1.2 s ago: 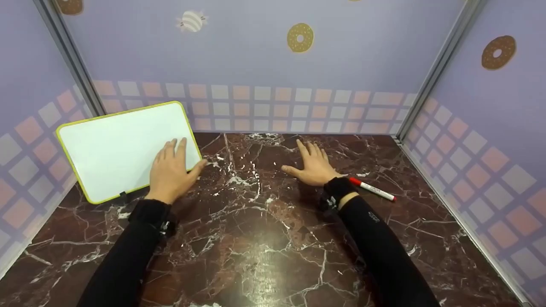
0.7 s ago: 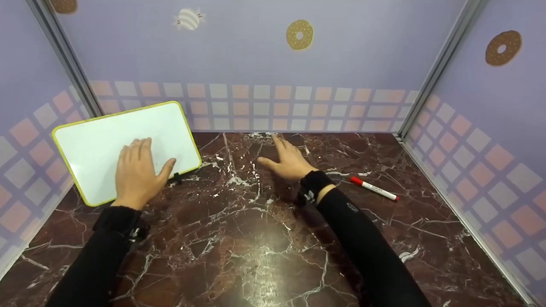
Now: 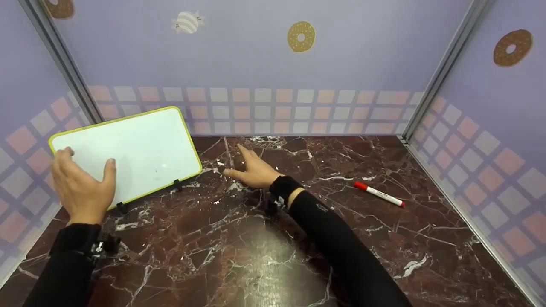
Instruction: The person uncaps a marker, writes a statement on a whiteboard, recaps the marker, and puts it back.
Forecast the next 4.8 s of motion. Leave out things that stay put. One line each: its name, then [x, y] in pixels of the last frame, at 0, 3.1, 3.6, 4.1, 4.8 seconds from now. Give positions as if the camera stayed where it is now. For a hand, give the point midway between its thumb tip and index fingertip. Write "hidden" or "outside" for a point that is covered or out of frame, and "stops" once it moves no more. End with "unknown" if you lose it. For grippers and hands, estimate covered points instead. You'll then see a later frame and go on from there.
yellow-framed whiteboard: [128, 159] [140, 162] [147, 163] [160, 163] [180, 164]
right hand: [229, 154] [200, 164] [207, 169] [217, 170] [223, 168]

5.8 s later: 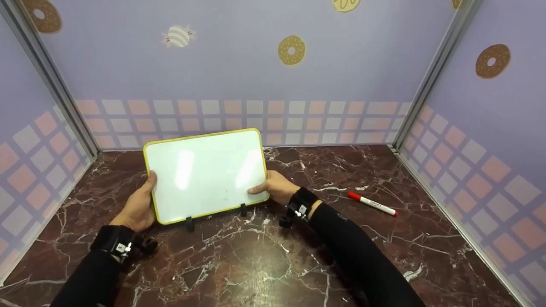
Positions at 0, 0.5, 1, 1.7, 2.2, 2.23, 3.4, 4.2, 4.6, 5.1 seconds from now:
yellow-framed whiteboard: [206, 176] [224, 174] [236, 174] [248, 177] [254, 179] [254, 180] [259, 188] stops
left hand: [162, 168] [179, 166] [193, 168] [205, 171] [210, 175] [210, 175] [215, 180] stops
right hand: [244, 185] [258, 184] [269, 186] [279, 191] [285, 194] [285, 195] [290, 203] [291, 202] [302, 193] [325, 183]

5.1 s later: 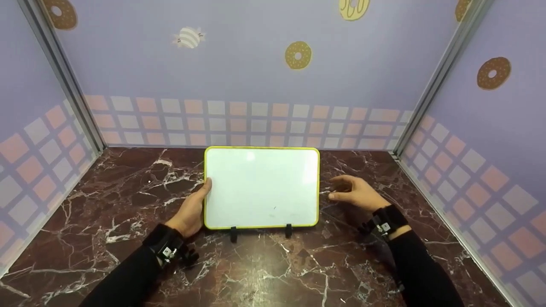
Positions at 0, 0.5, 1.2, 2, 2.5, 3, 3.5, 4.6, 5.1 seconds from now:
white marker with red end: hidden hidden hidden [369, 206] [363, 192] [352, 172] [335, 175] [293, 201] [283, 216]
red marker cap: [355, 200] [355, 200] [355, 200] [354, 199] [349, 176] [343, 149] [319, 153] [274, 192] [262, 210]
left hand: [217, 179] [216, 179] [217, 179] [218, 178] [217, 177] [209, 171] [186, 161] [246, 192] [257, 205]
right hand: [326, 185] [339, 190] [350, 200] [370, 208] [357, 192] [345, 168] [328, 171] [294, 202] [282, 217]

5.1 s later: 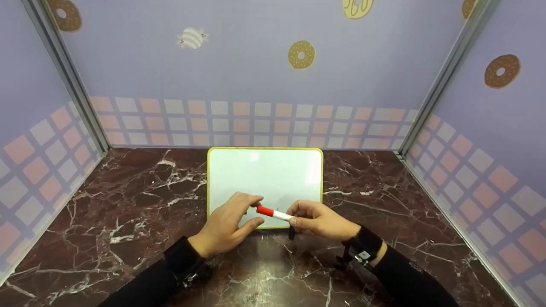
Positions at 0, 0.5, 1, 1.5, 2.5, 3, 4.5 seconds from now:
white marker with red end: [286, 217] [281, 225] [280, 229] [280, 231] [306, 205] [304, 201] [307, 191]
red marker cap: [265, 211] [262, 223] [262, 227] [264, 230] [231, 200] [228, 197] [172, 195]
left hand: [260, 205] [266, 222] [267, 228] [265, 232] [234, 209] [229, 201] [175, 196]
right hand: [286, 218] [281, 224] [279, 230] [277, 233] [301, 210] [301, 203] [304, 194]

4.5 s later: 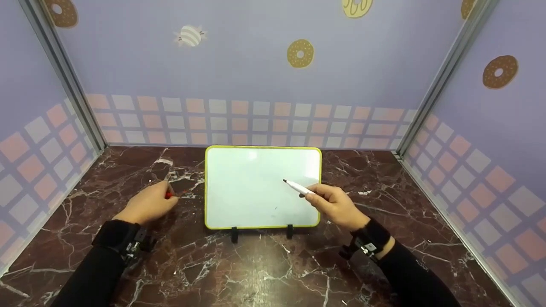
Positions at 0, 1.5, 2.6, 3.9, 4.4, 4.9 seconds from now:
white marker with red end: [305, 191] [277, 209] [263, 222] [265, 219] [269, 219] [272, 220]
left hand: [172, 195] [173, 171] [243, 220] [239, 218] [247, 222] [250, 225]
right hand: [302, 194] [276, 212] [260, 225] [262, 219] stops

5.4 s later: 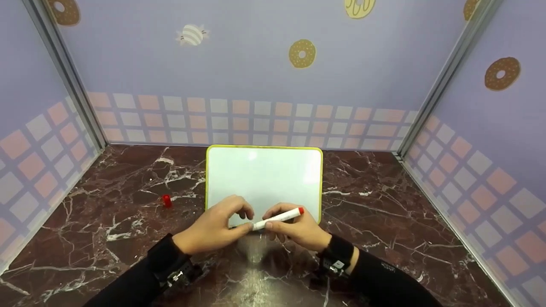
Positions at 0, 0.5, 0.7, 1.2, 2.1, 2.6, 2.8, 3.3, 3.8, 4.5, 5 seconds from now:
yellow-framed whiteboard: [264, 187] [264, 187] [264, 187] [264, 187] [267, 188] [270, 190] [274, 191] [278, 193] stops
white marker with red end: [276, 219] [277, 217] [277, 217] [277, 217] [277, 217] [279, 214] [281, 212] [284, 205] [274, 199] [266, 191] [264, 190]
left hand: [248, 218] [212, 174] [202, 166] [214, 177] [214, 176] [220, 179] [224, 180] [228, 182] stops
right hand: [263, 220] [264, 217] [264, 217] [265, 217] [265, 217] [266, 214] [268, 211] [270, 204] [261, 198] [252, 190] [250, 189]

